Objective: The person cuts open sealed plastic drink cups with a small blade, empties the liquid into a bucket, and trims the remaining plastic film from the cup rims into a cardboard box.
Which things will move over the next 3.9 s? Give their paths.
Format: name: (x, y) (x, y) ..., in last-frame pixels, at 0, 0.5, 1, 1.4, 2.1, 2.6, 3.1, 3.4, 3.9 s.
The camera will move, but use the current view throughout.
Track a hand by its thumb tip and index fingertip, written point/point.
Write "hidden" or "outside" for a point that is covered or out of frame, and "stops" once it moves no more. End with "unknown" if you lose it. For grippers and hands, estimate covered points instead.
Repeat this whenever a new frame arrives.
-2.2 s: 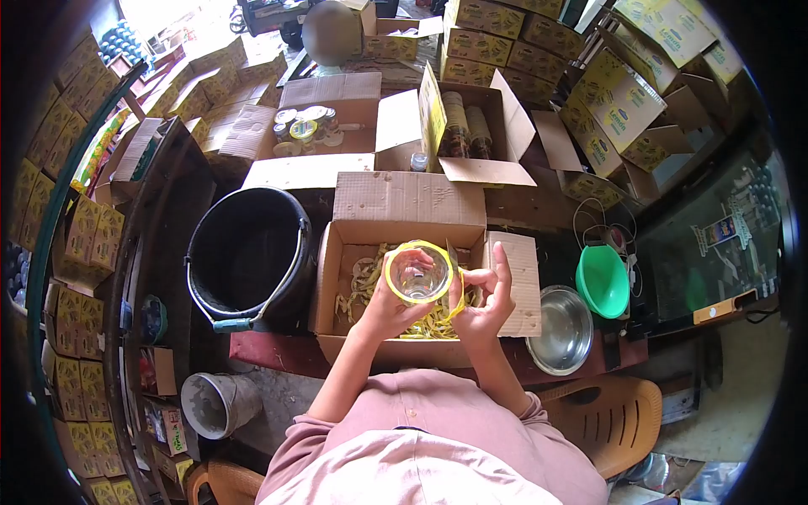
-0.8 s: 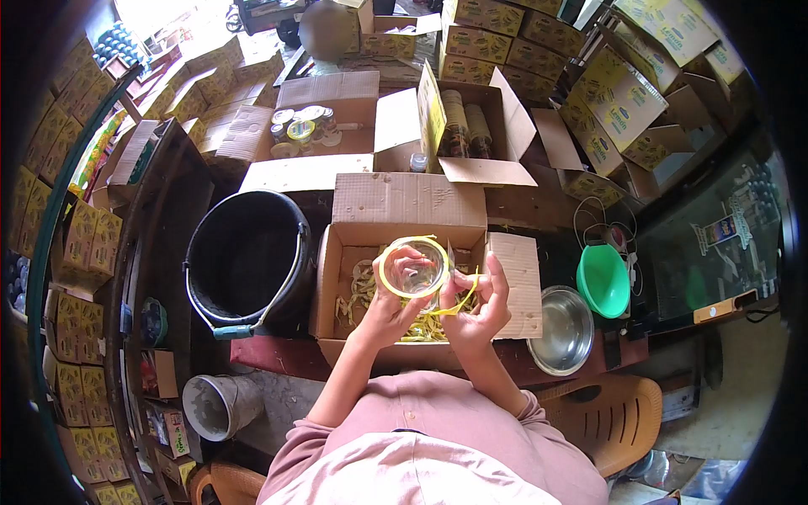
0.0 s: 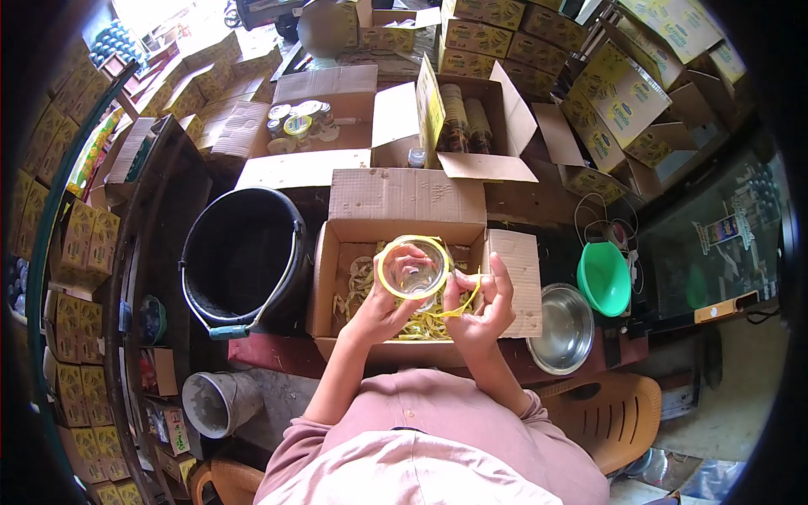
clear plastic cup with yellow rim: (414, 269) (420, 284) (416, 280) (414, 284) (413, 284) (415, 284) (418, 290) (415, 292) (406, 287)
small metal blade: (449, 258) (448, 254) (454, 273) (458, 268) (455, 280) (454, 279) (457, 275) (451, 269) (443, 266)
yellow strip of plastic film: (468, 300) (472, 295) (474, 313) (474, 316) (471, 328) (470, 323) (474, 314) (470, 312) (455, 296)
left hand: (424, 296)/(408, 247) (423, 314)/(415, 257) (412, 312)/(416, 251) (409, 317)/(418, 255) (415, 318)/(414, 254) (419, 322)/(415, 255) (419, 323)/(424, 262) (409, 325)/(422, 266) (432, 319)/(411, 260)
right hand: (451, 282)/(496, 253) (451, 277)/(495, 237) (450, 293)/(506, 261) (452, 293)/(510, 260) (447, 306)/(506, 279) (447, 301)/(504, 274) (451, 294)/(506, 261) (447, 293)/(500, 256) (444, 288)/(495, 252)

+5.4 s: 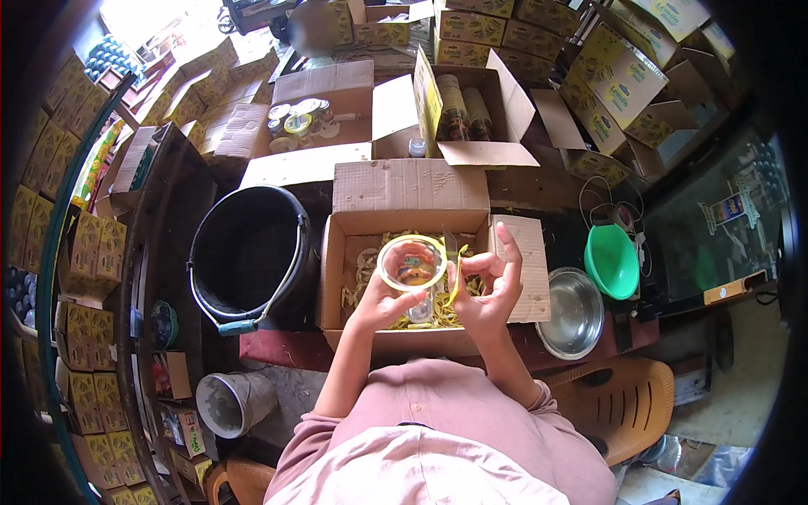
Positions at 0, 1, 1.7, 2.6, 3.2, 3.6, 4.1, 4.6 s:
left hand: (428, 291)/(419, 245) (430, 305)/(417, 251) (430, 300)/(418, 249) (440, 298)/(417, 247) (439, 313)/(429, 258) (434, 296)/(421, 246) (431, 288)/(413, 234) (439, 289)/(413, 236)
right hand: (453, 269)/(496, 225) (457, 276)/(488, 242) (449, 281)/(500, 249) (448, 280)/(492, 245) (453, 277)/(493, 235) (454, 270)/(500, 232) (449, 274)/(501, 240) (448, 277)/(498, 246)

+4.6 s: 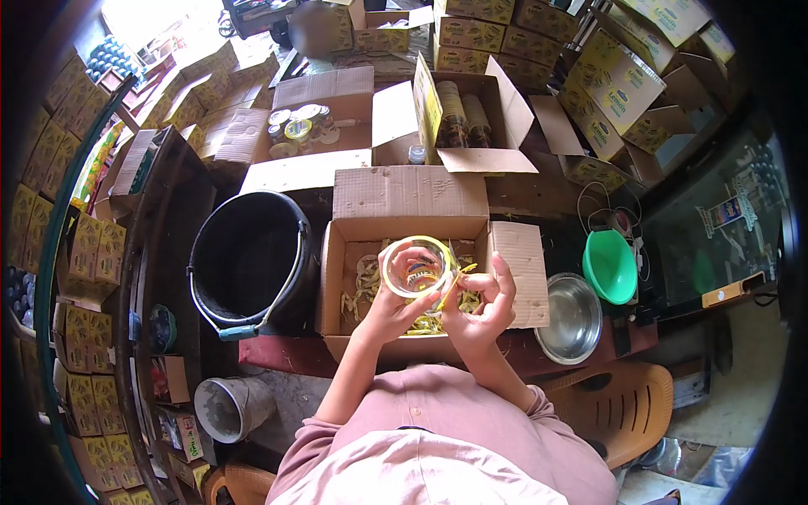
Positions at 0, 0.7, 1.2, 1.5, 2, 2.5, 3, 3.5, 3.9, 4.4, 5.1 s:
clear plastic cup with yellow rim: (417, 269) (421, 274) (426, 280) (425, 279) (418, 275) (420, 271) (423, 271) (395, 268) (386, 270) (397, 267) (406, 272)
small metal blade: (452, 261) (464, 265) (464, 260) (463, 262) (466, 259) (453, 262) (455, 257) (471, 243) (460, 260) (437, 263) (441, 264)
yellow strip of plastic film: (454, 282) (466, 293) (467, 284) (466, 289) (468, 289) (456, 291) (459, 279) (474, 273) hidden hidden hidden
left hand: (439, 295)/(413, 243) (442, 300)/(418, 243) (444, 309)/(426, 250) (443, 311)/(430, 252) (420, 299)/(411, 247) (415, 299)/(414, 242) (435, 305)/(420, 246) (370, 282)/(391, 237) (353, 281)/(383, 235) (394, 297)/(391, 236) (416, 308)/(395, 241)
right hand: (448, 283)/(498, 253) (459, 287)/(510, 257) (459, 284)/(507, 251) (458, 286)/(506, 254) (460, 279)/(512, 245) (450, 281)/(501, 252) (449, 276)/(499, 247) (471, 259)/(501, 233) (468, 272)/(466, 237) (440, 278)/(448, 266) (444, 276)/(449, 265)

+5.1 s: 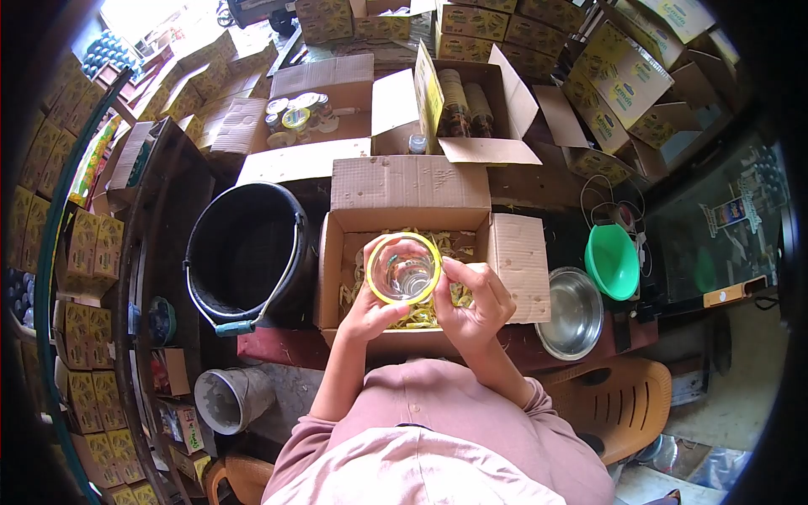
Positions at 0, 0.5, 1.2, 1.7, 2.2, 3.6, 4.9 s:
clear plastic cup with yellow rim: (404, 269) (409, 272) (410, 272) (420, 278) (406, 271) (406, 272) (384, 258)
small metal blade: (441, 261) (444, 252) (451, 266) (455, 249) (450, 259) (467, 252) (454, 292)
left hand: (414, 307)/(394, 236) (417, 312)/(396, 237) (409, 307)/(416, 249) (417, 316)/(419, 247) (369, 285)/(411, 234) (390, 300)/(408, 238) (411, 281)/(395, 235)
right hand: (444, 274)/(449, 263) (448, 273)/(456, 262) (451, 281)/(460, 270) (455, 272)/(463, 258) (451, 279)/(459, 266) (469, 273)/(476, 261) (465, 299)/(464, 257)

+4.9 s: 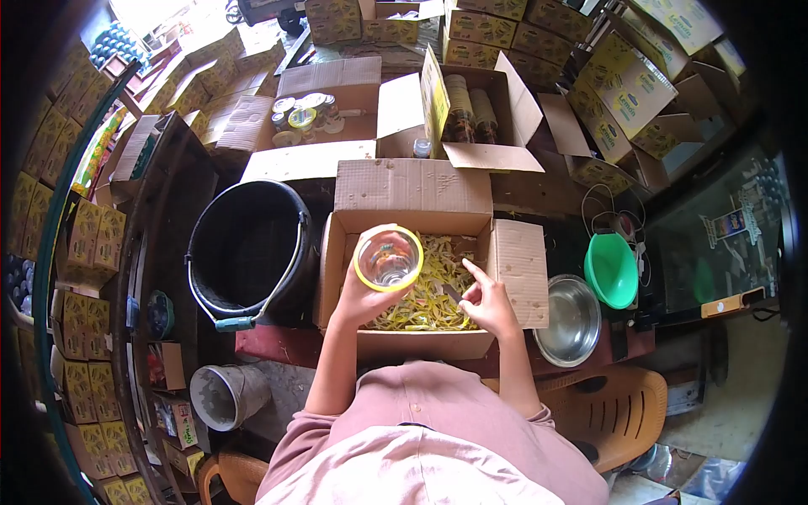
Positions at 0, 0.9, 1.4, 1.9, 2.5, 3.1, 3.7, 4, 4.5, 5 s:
clear plastic cup with yellow rim: (388, 259) (238, 249) (218, 266) (216, 257) (350, 130) (388, 139) (415, 145) (425, 148) stops
small metal blade: (454, 295) (452, 317) (459, 325) (454, 331) (484, 300) (511, 266) (501, 261) (475, 258) (437, 273) (437, 271)
left hand: (413, 282)/(399, 237) (214, 266)/(225, 242) (193, 277)/(206, 250) (198, 263)/(221, 237) (348, 147)/(338, 120) (419, 162)/(416, 150) (427, 153)/(430, 147) (371, 114)/(362, 112) (301, 154)/(277, 154) (289, 130)/(293, 137)
right hand: (465, 302)/(465, 261) (459, 322)/(458, 297) (457, 324)/(468, 306) (454, 332)/(467, 315) (485, 301)/(495, 287) (511, 265)/(520, 256) (502, 262)/(510, 252) (475, 258)/(484, 247) (435, 273)/(450, 266) (435, 271)/(452, 262)

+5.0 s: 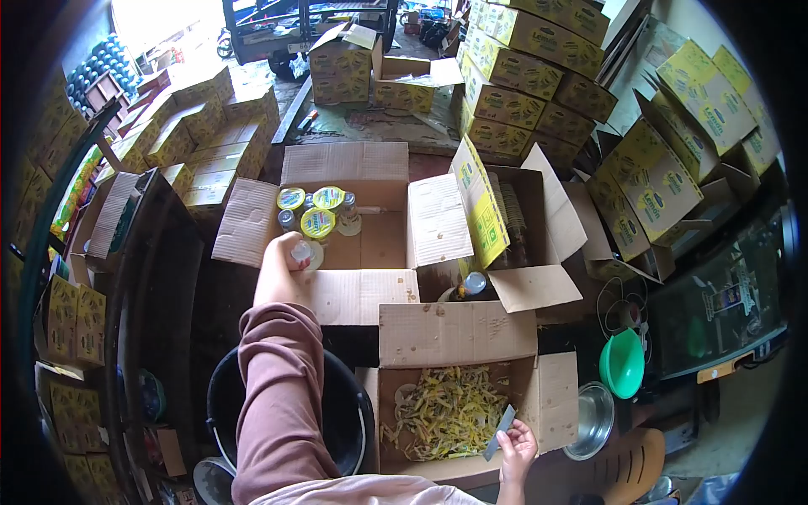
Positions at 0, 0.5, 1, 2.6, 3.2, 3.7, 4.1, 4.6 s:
small metal blade: (500, 432) (559, 438) (569, 410) hidden (619, 401) (290, 461) (264, 458) (264, 453)
plastic cup with yellow lemon lid: (304, 254) (250, 291) outside (244, 441) (266, 427) (267, 451) (271, 451) (276, 448)
left hand: (301, 236)/(307, 245) (234, 303)/(259, 297) outside/(392, 485) (258, 448)/(231, 420) (290, 437)/(262, 415) (299, 457)/(265, 435) (300, 456)/(266, 431) (302, 454)/(271, 427)
right hand: (499, 434)/(512, 422) (560, 441)/(568, 428) (569, 415)/(575, 408) (589, 433)/(604, 416) (612, 399)/(614, 398) (317, 465)/(298, 464) (293, 462)/(269, 461) (305, 460)/(274, 455)

